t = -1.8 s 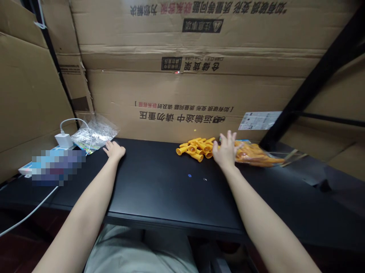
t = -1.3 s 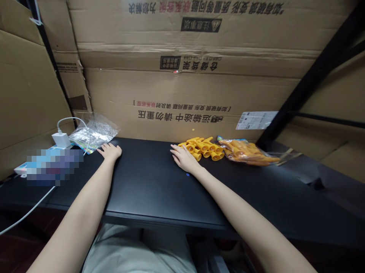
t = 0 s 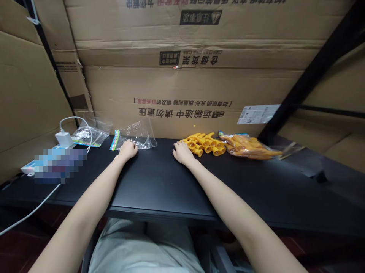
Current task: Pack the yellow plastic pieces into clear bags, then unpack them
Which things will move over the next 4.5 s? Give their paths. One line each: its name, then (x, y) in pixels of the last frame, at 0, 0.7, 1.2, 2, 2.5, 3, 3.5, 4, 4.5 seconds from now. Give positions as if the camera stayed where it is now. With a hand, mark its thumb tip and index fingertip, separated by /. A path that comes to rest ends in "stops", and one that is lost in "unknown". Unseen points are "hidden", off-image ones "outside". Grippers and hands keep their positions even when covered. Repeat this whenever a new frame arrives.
clear plastic bag with colorful header: (135, 136) (131, 137) (130, 137) (132, 140) (127, 142) (132, 142) (141, 143) (144, 146) (146, 146)
yellow plastic piece: hidden hidden (180, 148) (156, 149) (159, 151) (156, 151) (156, 153) (151, 153) (139, 149)
left hand: (136, 146)/(135, 149) (135, 147)/(130, 144) (133, 147)/(131, 143) (136, 149)/(140, 150) (144, 151)/(138, 148) (141, 151)/(140, 153) (152, 152)/(151, 155) (123, 140)/(122, 144) (123, 138)/(126, 143)
right hand: (174, 150)/(173, 146) (173, 146)/(173, 143) (177, 150)/(177, 145) (160, 152)/(158, 148) (166, 156)/(167, 155) (164, 155)/(161, 151) (158, 157)/(156, 151) (157, 157)/(155, 151) (144, 155)/(144, 149)

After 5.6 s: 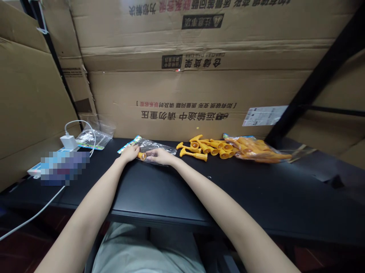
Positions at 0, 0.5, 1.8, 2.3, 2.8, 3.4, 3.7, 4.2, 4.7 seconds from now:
clear plastic bag with colorful header: (148, 150) (143, 148) (149, 151) (154, 156) (154, 157) (152, 155) (150, 153) (147, 149) (148, 152)
yellow plastic piece: (141, 155) (146, 161) stops
yellow plastic piece: (194, 155) (188, 153) (161, 155) (155, 155) (156, 151) (145, 148) stops
yellow plastic piece: hidden (195, 140) (195, 140) (195, 140) (195, 140) (195, 140) (195, 140) (194, 140) (188, 140)
left hand: (138, 148)/(141, 149) (131, 146)/(132, 150) (138, 148)/(139, 146) (146, 152)/(148, 148) (147, 153)/(149, 148) (143, 151)/(144, 147) (134, 149)/(135, 147) (129, 148)/(129, 145) (135, 145)/(136, 142)
right hand: (148, 158)/(144, 155) (191, 152)/(190, 149) (164, 158)/(166, 157) (161, 160)/(159, 153) (159, 156)/(159, 149) (162, 154)/(159, 149) (182, 145)/(179, 140) (187, 149)/(184, 140) (186, 144)/(184, 135)

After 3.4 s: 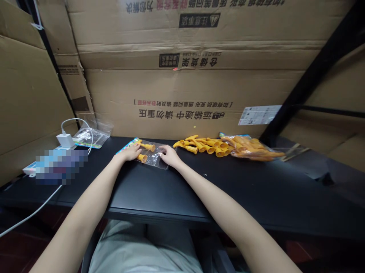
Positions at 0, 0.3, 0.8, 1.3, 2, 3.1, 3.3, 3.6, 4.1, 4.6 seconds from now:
clear plastic bag with colorful header: (149, 154) (148, 151) (145, 148) (146, 151) (143, 151) (150, 156) (150, 156) (151, 155) (152, 152) (152, 153)
yellow plastic piece: (192, 138) (192, 138) (191, 139) (185, 138) (167, 150) (163, 149) (161, 150) (155, 148) (151, 146) (151, 145)
left hand: (141, 150)/(142, 145) (132, 148)/(133, 146) (127, 146)/(127, 144) (133, 144)/(133, 141) (137, 146)/(137, 143) (142, 151)/(145, 147) (143, 151)/(144, 146) (144, 151)/(141, 143) (144, 149)/(140, 140) (147, 149)/(143, 140)
right hand: (160, 152)/(157, 147) (179, 144)/(177, 138) (185, 147)/(182, 139) (183, 142)/(181, 134) (169, 154)/(162, 144) (171, 152)/(169, 153) (168, 153)/(167, 154) (163, 152)/(161, 153) (161, 152)/(163, 149) (162, 149)/(164, 146)

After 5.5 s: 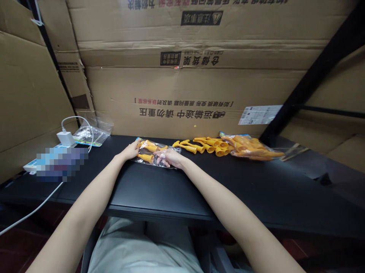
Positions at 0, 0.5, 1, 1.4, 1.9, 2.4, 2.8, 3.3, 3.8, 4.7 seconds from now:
clear plastic bag with colorful header: (154, 153) (153, 153) (153, 153) (148, 150) (141, 147) (145, 149) (146, 149) (147, 149) (149, 149) (153, 150)
yellow plastic piece: (186, 147) (186, 147) (186, 147) (186, 147) (178, 147) (171, 144) (165, 149) (163, 150) (157, 148) (156, 149)
left hand: (139, 147)/(142, 140) (150, 150)/(150, 145) (149, 150)/(150, 145) (143, 147)/(143, 143) (137, 145)/(137, 141) (141, 146)/(141, 141) (141, 146)/(141, 141) (142, 146)/(143, 142) (137, 139)/(135, 136) (143, 137)/(148, 141)
right hand: (156, 154)/(152, 154) (155, 156)/(153, 158) (155, 159)/(151, 160) (167, 145)/(166, 146) (183, 150)/(180, 149) (171, 141)/(173, 138) (169, 143)/(169, 144) (166, 145)/(166, 147) (164, 145)/(163, 145) (162, 148)/(165, 151)

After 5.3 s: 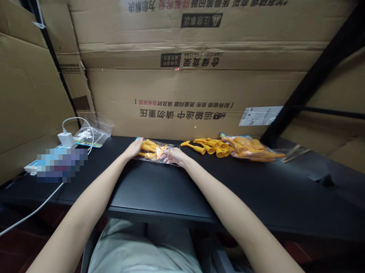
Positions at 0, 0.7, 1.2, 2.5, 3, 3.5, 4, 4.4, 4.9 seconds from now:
clear plastic bag with colorful header: (155, 152) (150, 147) (149, 147) (156, 150) (158, 151) (158, 151) (157, 151) (151, 150) (157, 150)
yellow plastic piece: (194, 147) (188, 145) (179, 150) (160, 153) (162, 154) (162, 154) (162, 154) hidden hidden
left hand: (143, 138)/(145, 139) (141, 146)/(143, 142) (140, 146)/(142, 141) (147, 144)/(149, 139) (147, 147)/(147, 139) (144, 140)/(146, 138) (144, 145)/(145, 139) (139, 145)/(142, 138) (144, 145)/(147, 143)
right hand: (161, 152)/(162, 154) (190, 145)/(190, 144) (185, 150)/(179, 150) (165, 152)/(163, 149) (169, 148)/(169, 147) (166, 149)/(169, 149) (167, 147)/(170, 151) (160, 150)/(162, 153) (180, 143)/(181, 143)

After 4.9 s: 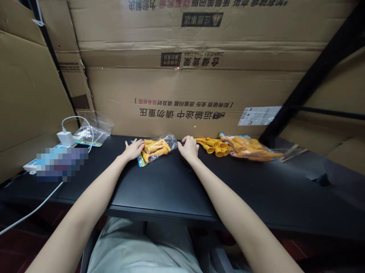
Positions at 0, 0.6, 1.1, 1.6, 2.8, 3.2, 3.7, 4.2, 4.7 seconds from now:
clear plastic bag with colorful header: (157, 149) (156, 149) (156, 150) (155, 159) (150, 165) stops
left hand: (143, 144)/(147, 143) (142, 143)/(146, 143) (136, 139)/(139, 139) (141, 143)/(142, 142) (142, 144)/(140, 147) (142, 143)/(138, 144) (141, 148)/(140, 145) (139, 148)/(140, 149) (136, 147)/(140, 151)
right hand: (180, 142)/(181, 142) (170, 148)/(171, 148) (173, 146)/(173, 146) (170, 147)/(171, 146) (165, 150)/(165, 148) (165, 147)/(166, 148) (166, 149)/(165, 146) (169, 152)/(169, 151) (170, 150)/(169, 156)

